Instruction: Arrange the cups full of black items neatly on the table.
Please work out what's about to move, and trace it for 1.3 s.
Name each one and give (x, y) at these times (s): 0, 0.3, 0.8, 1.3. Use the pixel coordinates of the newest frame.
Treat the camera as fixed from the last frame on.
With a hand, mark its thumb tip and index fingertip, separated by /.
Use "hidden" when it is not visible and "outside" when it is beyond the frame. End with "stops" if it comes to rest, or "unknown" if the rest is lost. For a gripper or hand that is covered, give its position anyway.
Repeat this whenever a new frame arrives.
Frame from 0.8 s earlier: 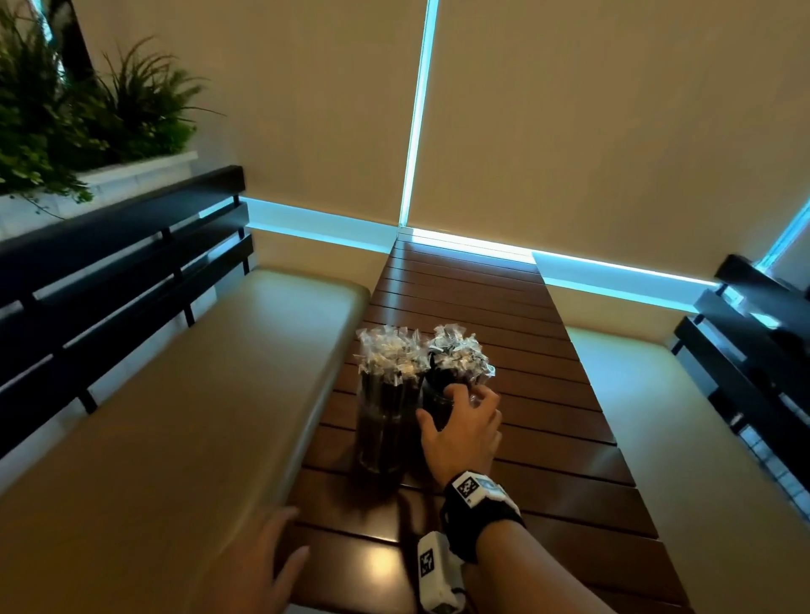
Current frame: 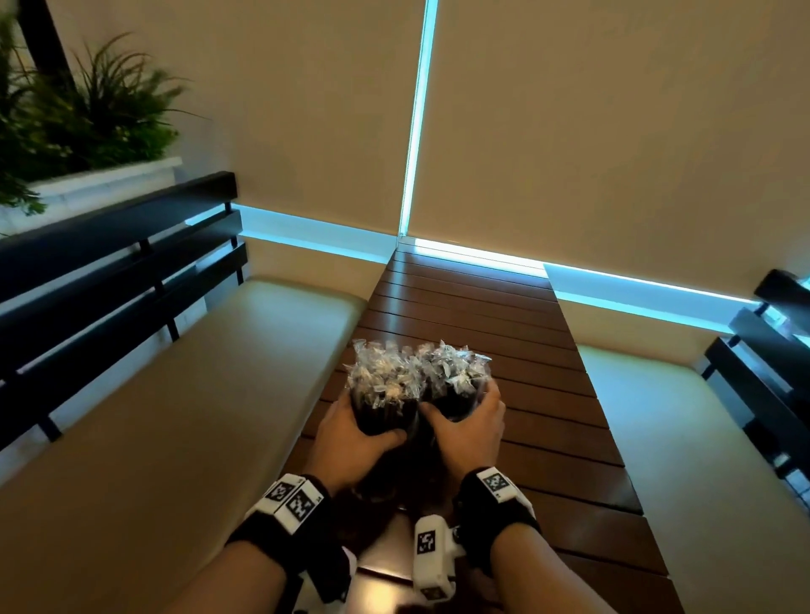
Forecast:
clear cup of wrapped black straws: (385, 415) (418, 396) (453, 367) (450, 356)
clear cup of wrapped black straws: (449, 403) (480, 394) (520, 378) (514, 367)
left hand: (405, 438)/(376, 391) (437, 413)/(414, 374) (474, 379)/(444, 350) (476, 362)/(437, 340)
right hand: (423, 403)/(483, 376) (462, 391)/(507, 376) (504, 374)/(545, 364) (501, 365)/(540, 355)

